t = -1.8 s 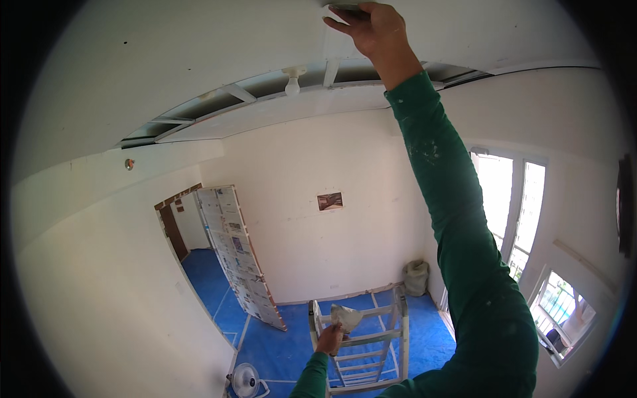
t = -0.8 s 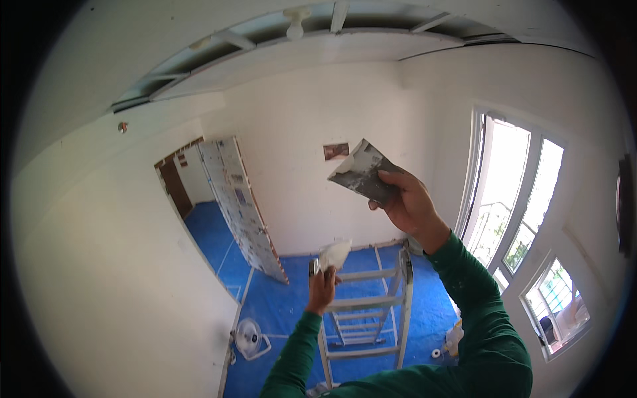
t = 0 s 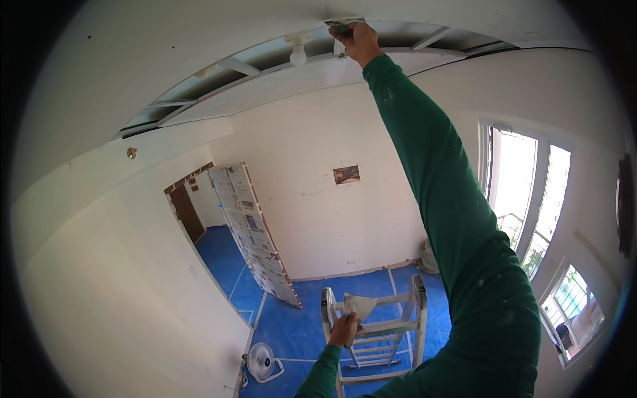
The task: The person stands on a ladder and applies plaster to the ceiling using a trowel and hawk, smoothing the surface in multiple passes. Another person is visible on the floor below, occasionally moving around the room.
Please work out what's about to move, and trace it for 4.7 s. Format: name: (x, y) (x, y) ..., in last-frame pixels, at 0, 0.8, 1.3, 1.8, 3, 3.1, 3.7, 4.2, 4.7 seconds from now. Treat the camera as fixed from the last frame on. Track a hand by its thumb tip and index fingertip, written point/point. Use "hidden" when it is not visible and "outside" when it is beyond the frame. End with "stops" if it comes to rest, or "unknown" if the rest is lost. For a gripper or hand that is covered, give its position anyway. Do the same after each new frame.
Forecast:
dark rectangular metal scraper: (345, 27) outside outside (345, 34) (401, 73) (398, 161) (403, 241) (393, 263) (356, 43)
wide putty knife with handle: (357, 310) (357, 308) (358, 308) (357, 310) (347, 303) (342, 295) (330, 285) (351, 287) (358, 311)
left hand: (354, 314)/(358, 319) (355, 314)/(358, 316) (354, 311)/(358, 314) (354, 314)/(358, 317) (339, 307)/(352, 308) (331, 303)/(349, 305) (332, 300)/(336, 300) (340, 301)/(343, 285) (355, 315)/(359, 319)
right hand: (350, 22)/(344, 17) outside outside (352, 31)/(346, 26) (411, 89)/(396, 67) (404, 178)/(391, 148) (415, 249)/(404, 236) (411, 261)/(395, 257) (362, 44)/(355, 40)

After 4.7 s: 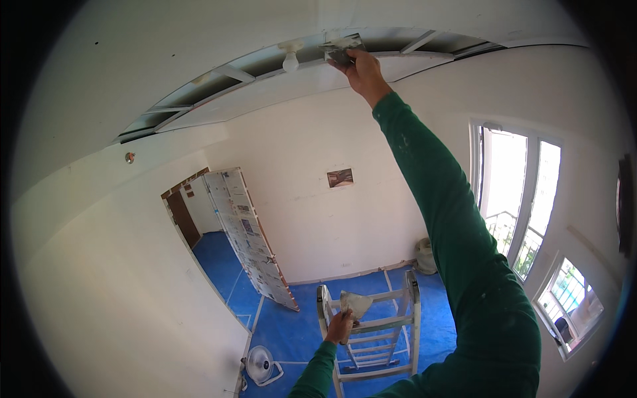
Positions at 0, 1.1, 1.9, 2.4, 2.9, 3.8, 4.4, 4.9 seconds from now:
dark rectangular metal scraper: (344, 50) outside (337, 42) (325, 19) (333, 30) (346, 150) (352, 276) (357, 141)
wide putty knife with handle: (353, 307) (354, 307) (353, 308) (354, 309) (355, 309) (353, 307) (338, 292) (315, 307)
left hand: (350, 311)/(355, 316) (350, 312)/(351, 314) (350, 311)/(353, 315) (350, 312)/(355, 317) (350, 312)/(353, 317) (349, 310)/(354, 314) (329, 298)/(341, 298) (310, 316)/(319, 314)
right hand: (350, 51)/(343, 47) outside (342, 38)/(336, 34) (336, 14)/(332, 11) (343, 24)/(338, 21) outside (376, 283)/(344, 282) (362, 149)/(354, 140)

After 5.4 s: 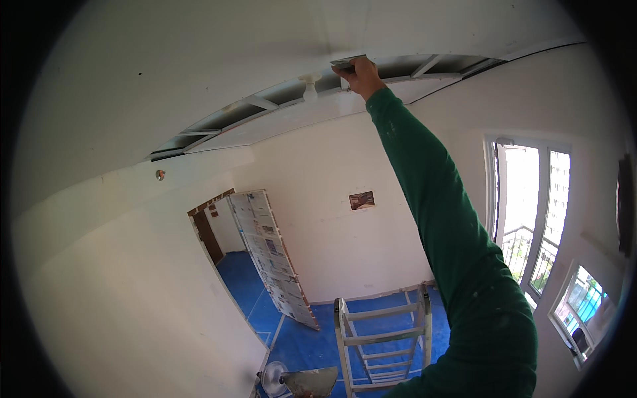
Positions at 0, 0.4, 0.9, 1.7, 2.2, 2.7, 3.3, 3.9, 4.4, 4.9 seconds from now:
dark rectangular metal scraper: (348, 63) (343, 54) outside (377, 331) (426, 344) (458, 314) (483, 317) hidden hidden hidden
wide putty knife with handle: (312, 384) (315, 387) (330, 384) (363, 352) (410, 343) (436, 333) (433, 323) hidden hidden hidden
left hand: (296, 376)/(299, 373) (312, 382)/(314, 376) (337, 386)/(338, 376) (347, 357)/(359, 357) (397, 358)/(404, 340) (421, 334)/(429, 330) (420, 336)/(425, 324) (375, 342)/(380, 339) stops
right hand: (351, 59)/(347, 55) (350, 48)/(344, 42) outside (394, 337)/(373, 333) (434, 342)/(423, 342) (473, 329)/(453, 315) (493, 317)/(483, 317) unknown

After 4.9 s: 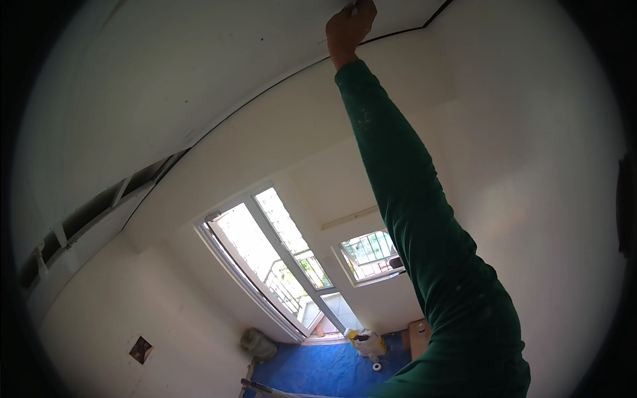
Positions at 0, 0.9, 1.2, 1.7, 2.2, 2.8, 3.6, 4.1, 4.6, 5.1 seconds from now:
dark rectangular metal scraper: (355, 7) (373, 20) (356, 16) (263, 56) (250, 62) (255, 65) (190, 108) (180, 126) (207, 206) (252, 292)
right hand: (355, 1)/outside (368, 21)/(371, 14) (355, 12)/outside (260, 67)/(266, 55) (247, 69)/(257, 53) (252, 70)/(254, 60) (183, 124)/(189, 112) (175, 129)/(175, 128) (215, 90)/(208, 88) (259, 304)/(252, 297)

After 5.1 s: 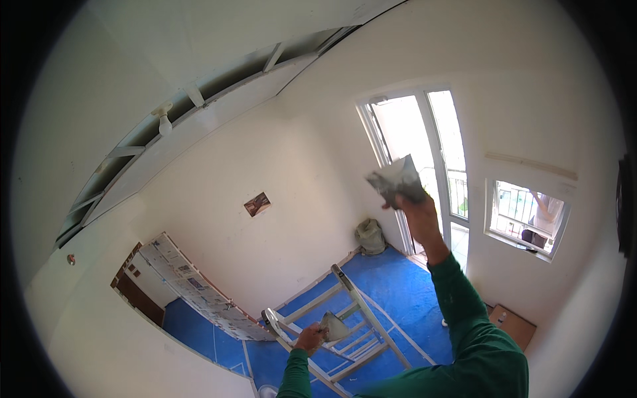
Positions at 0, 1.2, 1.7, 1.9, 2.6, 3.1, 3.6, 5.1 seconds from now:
dark rectangular metal scraper: (396, 182) (355, 304) (360, 304) (349, 255) (315, 21) (313, 26) (306, 28) (516, 297)
wide putty knife with handle: (333, 329) (342, 335) (337, 318) (309, 316) (308, 318) (308, 319) (308, 320) hidden
left hand: (327, 329)/(321, 330) (328, 342)/(335, 333) (331, 338)/(331, 319) (311, 326)/(312, 324) (307, 322)/(310, 325) (307, 323)/(309, 326) (308, 327)/(307, 325) (319, 299)/(320, 297)
right hand: (398, 199)/(393, 188) (374, 306)/(349, 306) (367, 298)/(359, 303) (360, 255)/(352, 250) (312, 25)/(320, 17) (310, 29)/(320, 19) (302, 34)/(303, 27) (517, 304)/(519, 290)

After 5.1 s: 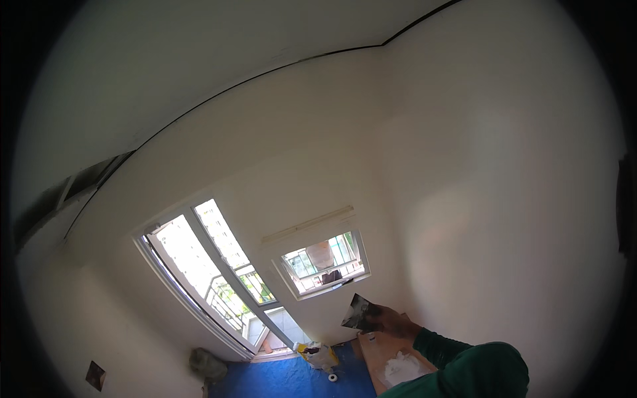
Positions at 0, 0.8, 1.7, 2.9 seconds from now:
dark rectangular metal scraper: (361, 314) outside outside outside
right hand: (367, 317)/(359, 309) outside outside outside

